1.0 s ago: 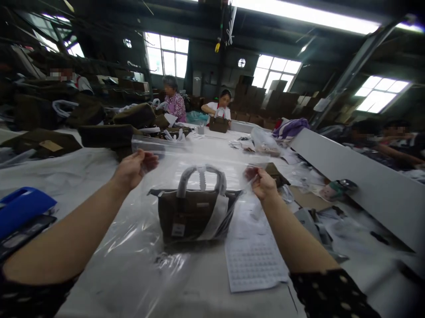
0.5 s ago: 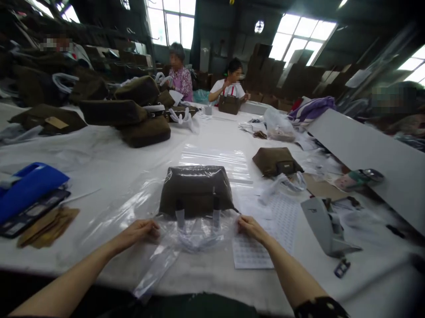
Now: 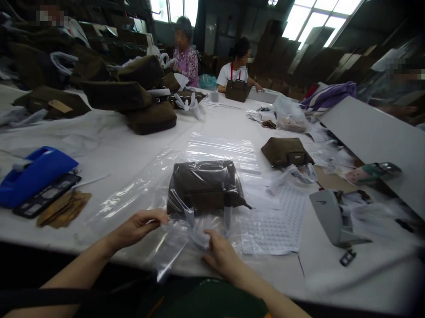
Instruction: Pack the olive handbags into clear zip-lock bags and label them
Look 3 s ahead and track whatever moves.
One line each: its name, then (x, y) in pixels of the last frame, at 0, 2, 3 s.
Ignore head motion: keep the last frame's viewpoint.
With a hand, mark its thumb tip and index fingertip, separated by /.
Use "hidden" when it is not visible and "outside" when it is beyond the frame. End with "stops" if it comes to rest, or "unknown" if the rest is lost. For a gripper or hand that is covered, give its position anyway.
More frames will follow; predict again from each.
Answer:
olive handbag with wrapped handles: (206, 188) (217, 183) (225, 177)
clear zip-lock bag: (203, 205) (216, 198) (225, 192)
left hand: (159, 224)/(165, 228) (216, 204)/(222, 193) (219, 205)/(219, 189)
right hand: (202, 260)/(201, 236) (357, 245)/(368, 255) (262, 228)/(255, 229)

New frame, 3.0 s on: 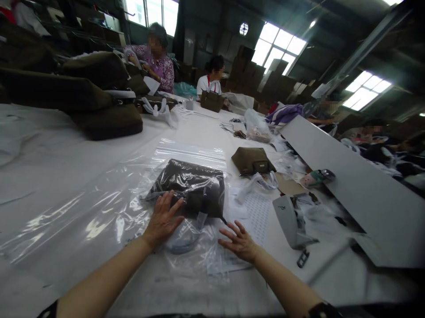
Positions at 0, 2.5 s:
olive handbag with wrapped handles: (191, 190) (173, 207)
clear zip-lock bag: (189, 207) (166, 218)
left hand: (182, 222)/(182, 204) (160, 227)/(164, 212)
right hand: (228, 243)/(221, 245) (300, 231)/(306, 242)

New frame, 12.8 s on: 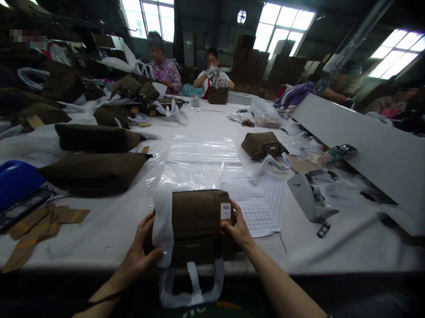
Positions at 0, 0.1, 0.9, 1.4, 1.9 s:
olive handbag with wrapped handles and tag: (194, 225) (193, 225) (188, 194) stops
left hand: (160, 244)/(155, 218) (158, 248)/(156, 222) (171, 190)/(168, 193) (173, 173)/(175, 172) (181, 182)/(182, 181)
right hand: (222, 220)/(231, 200) (221, 221)/(229, 200) (211, 185)/(211, 183) (215, 163)/(214, 164) (218, 175)/(213, 172)

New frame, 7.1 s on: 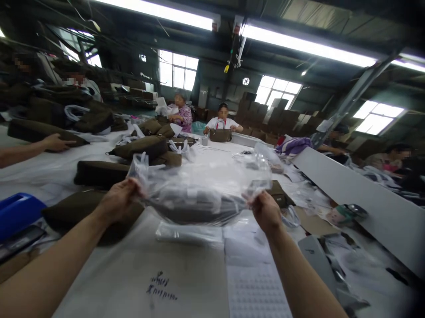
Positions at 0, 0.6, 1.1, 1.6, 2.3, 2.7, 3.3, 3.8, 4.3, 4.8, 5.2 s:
olive handbag with wrapped handles and tag: (196, 203) (196, 239) (193, 238) (190, 237) (191, 233) stops
clear zip-lock bag: (198, 190) (195, 265) (197, 260) (189, 259) (189, 252) stops
white sheet of barcode labels: (258, 283) (258, 283) (258, 283) (258, 283) (258, 283) (265, 291) (272, 284) (276, 285) (278, 282) (274, 278) (275, 279)
left hand: (139, 184)/(141, 192) (184, 304)/(191, 278) (204, 293)/(207, 293) outside (245, 278)/(248, 273) (262, 284)/(262, 275) (246, 283)/(237, 290) (256, 276)/(245, 284) (300, 259)/(298, 264) (292, 258)/(286, 261) (292, 259)/(288, 261)
right hand: (253, 194)/(252, 200) (257, 260)/(253, 270) unknown

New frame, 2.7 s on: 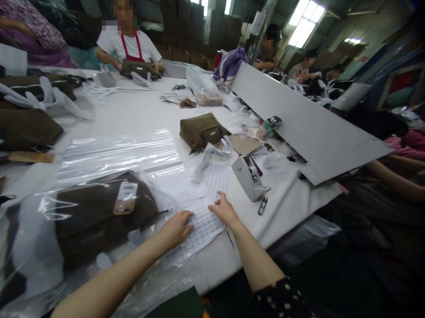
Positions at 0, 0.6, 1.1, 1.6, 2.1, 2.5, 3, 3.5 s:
white sheet of barcode labels: (196, 228) (200, 222) (201, 223) (199, 224) (195, 223) (195, 224) (192, 225) (184, 215)
left hand: (192, 226)/(194, 216) (173, 236)/(167, 245) (180, 226)/(170, 239) (223, 188)/(224, 191) (216, 191)/(212, 195) (214, 193)/(212, 196) (213, 199)/(211, 204) (197, 178)/(189, 182)
right hand: (210, 207)/(217, 193) (216, 201)/(217, 189) (221, 205)/(221, 191) (220, 196)/(221, 182) (213, 197)/(213, 201) (213, 198)/(213, 204) (211, 207)/(212, 211) (206, 204)/(211, 186)

